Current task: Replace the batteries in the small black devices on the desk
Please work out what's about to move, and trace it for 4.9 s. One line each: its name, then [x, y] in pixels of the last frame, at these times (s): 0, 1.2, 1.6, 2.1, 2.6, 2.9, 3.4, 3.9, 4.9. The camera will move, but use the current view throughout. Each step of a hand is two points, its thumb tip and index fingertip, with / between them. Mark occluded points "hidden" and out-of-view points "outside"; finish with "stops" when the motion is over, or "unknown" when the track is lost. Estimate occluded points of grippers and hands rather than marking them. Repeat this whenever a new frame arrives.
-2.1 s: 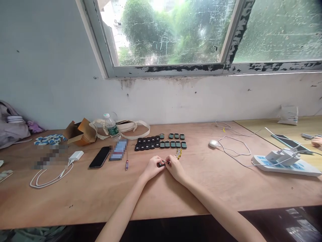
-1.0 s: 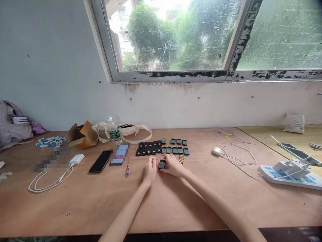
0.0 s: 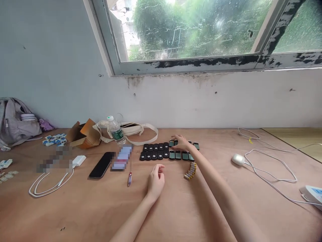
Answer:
small black device with screen: [172, 143] [172, 188] [173, 187] [173, 187] [168, 179] [168, 179] [169, 176] [171, 142] [173, 146]
small black device with screen: [191, 157] [191, 157] [191, 157] [191, 157] [191, 157] [191, 157] [191, 157] [191, 157] [200, 159]
left hand: [159, 175]/[164, 168] [172, 188]/[174, 183] [173, 187]/[175, 185] [173, 186]/[175, 185] [170, 180]/[169, 178] [172, 180]/[170, 180] [159, 167]/[162, 167] [162, 169]/[165, 169] [163, 170]/[166, 170]
right hand: [173, 147]/[171, 137] [181, 180]/[176, 183] [179, 178]/[175, 181] [180, 178]/[178, 181] [181, 177]/[180, 179] [184, 179]/[183, 182] [167, 178]/[168, 159] [169, 146]/[171, 135] [199, 163]/[201, 153]

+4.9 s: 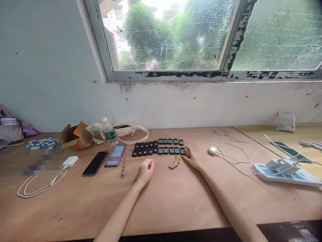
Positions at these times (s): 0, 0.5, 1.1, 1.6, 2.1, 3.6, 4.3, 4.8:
small black device with screen: [183, 151] [188, 152] [161, 173] [158, 171] [158, 170] [160, 168] stops
left hand: [153, 162]/[155, 162] [153, 162]/[155, 163] [154, 162]/[157, 163] [161, 175]/[159, 168] [159, 173]/[159, 169] [162, 168]/[159, 166] stops
right hand: [183, 154]/[184, 147] [184, 154]/[189, 146] [158, 179]/[160, 165] [169, 167]/[168, 167] [169, 165]/[168, 167] [163, 166]/[163, 169] [164, 168]/[162, 170] [164, 167]/[163, 163]

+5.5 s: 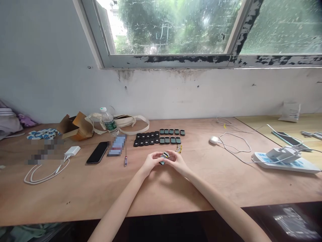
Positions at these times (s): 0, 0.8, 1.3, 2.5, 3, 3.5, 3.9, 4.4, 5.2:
small black device with screen: [165, 156] [188, 141] hidden [186, 141] stops
small black device with screen: [179, 141] [179, 141] [179, 139] [164, 157] [162, 157] [163, 157] stops
right hand: [164, 160]/[164, 152] [187, 144]/[187, 137] [177, 143]/[177, 136] [173, 155]/[171, 157] [172, 155]/[169, 156] [169, 155]/[168, 155] [167, 155]/[167, 155] [166, 155]/[169, 159] [168, 153]/[169, 155]

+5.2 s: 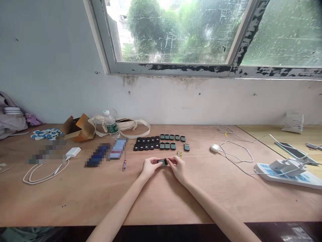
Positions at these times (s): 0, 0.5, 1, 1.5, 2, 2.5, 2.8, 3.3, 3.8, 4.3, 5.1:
small black device with screen: [164, 162] [163, 162] [162, 162] [163, 164] [164, 165] [166, 163] [166, 165] [179, 145] stops
small black device with screen: [173, 146] [173, 146] [173, 146] [173, 146] [173, 146] [173, 146] [173, 146] [173, 146] [173, 146] [173, 146] [164, 162]
left hand: [165, 163]/[162, 160] [165, 164]/[162, 160] [165, 164]/[162, 160] [164, 165]/[163, 161] [165, 165]/[164, 162] [165, 164]/[163, 162] [167, 165]/[164, 164] [159, 156]/[157, 154] [159, 160]/[156, 153] [159, 160]/[155, 152] [166, 166]/[166, 159]
right hand: [168, 160]/[168, 162] [166, 160]/[168, 165] [166, 162]/[163, 165] [167, 163]/[167, 161] [166, 163]/[165, 162] [163, 167]/[165, 159] [161, 172]/[165, 157] [177, 150]/[179, 140] [182, 151]/[176, 138] [173, 150]/[171, 140] [173, 160]/[172, 162]

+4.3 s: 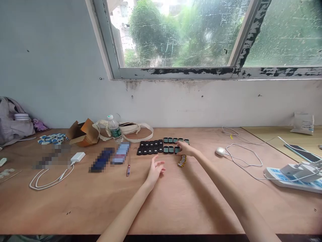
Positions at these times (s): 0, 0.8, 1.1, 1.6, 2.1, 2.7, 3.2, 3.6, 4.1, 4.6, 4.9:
small black device with screen: [178, 150] [168, 167] [168, 168] [168, 168] [168, 169] [170, 172] [168, 171] [169, 170] [170, 171] [169, 168] [170, 164]
left hand: [163, 165]/[159, 156] [170, 171]/[170, 163] [169, 172]/[169, 165] [168, 171]/[170, 168] [168, 172]/[169, 168] [170, 174]/[173, 171] [171, 172]/[170, 169] [172, 172]/[169, 168] [172, 172]/[169, 168] [170, 170]/[165, 168] [170, 167]/[165, 161]
right hand: [177, 154]/[175, 144] [177, 164]/[176, 166] [178, 164]/[176, 167] [178, 165]/[175, 167] [178, 165]/[176, 168] [173, 165]/[174, 167] [172, 168]/[174, 172] [171, 169]/[172, 171] [171, 170]/[172, 168] [166, 176]/[167, 162] [170, 171]/[169, 157]

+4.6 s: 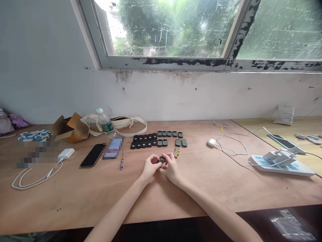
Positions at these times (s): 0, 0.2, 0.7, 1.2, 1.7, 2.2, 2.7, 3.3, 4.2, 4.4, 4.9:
small black device with screen: [162, 160] [163, 156] [172, 144] stops
small black device with screen: [165, 143] [165, 143] [165, 143] [165, 143] [165, 143] [161, 158] [158, 156] [161, 159] [160, 160] [158, 160] [162, 160]
left hand: [164, 162]/[159, 161] [163, 159]/[159, 154] [155, 157]/[154, 152] [155, 158]/[155, 152] [155, 158]/[155, 152] [163, 157]/[161, 156] [160, 157]/[157, 153] [161, 161]/[161, 155] stops
right hand: [160, 168]/[160, 155] [163, 163]/[162, 150] [173, 144]/[173, 141] [172, 146]/[171, 139] [165, 146]/[164, 138] [160, 163]/[161, 151] [175, 156]/[176, 158] [168, 156]/[165, 155] [165, 160]/[161, 160] [164, 164]/[159, 155] [165, 159]/[163, 160]

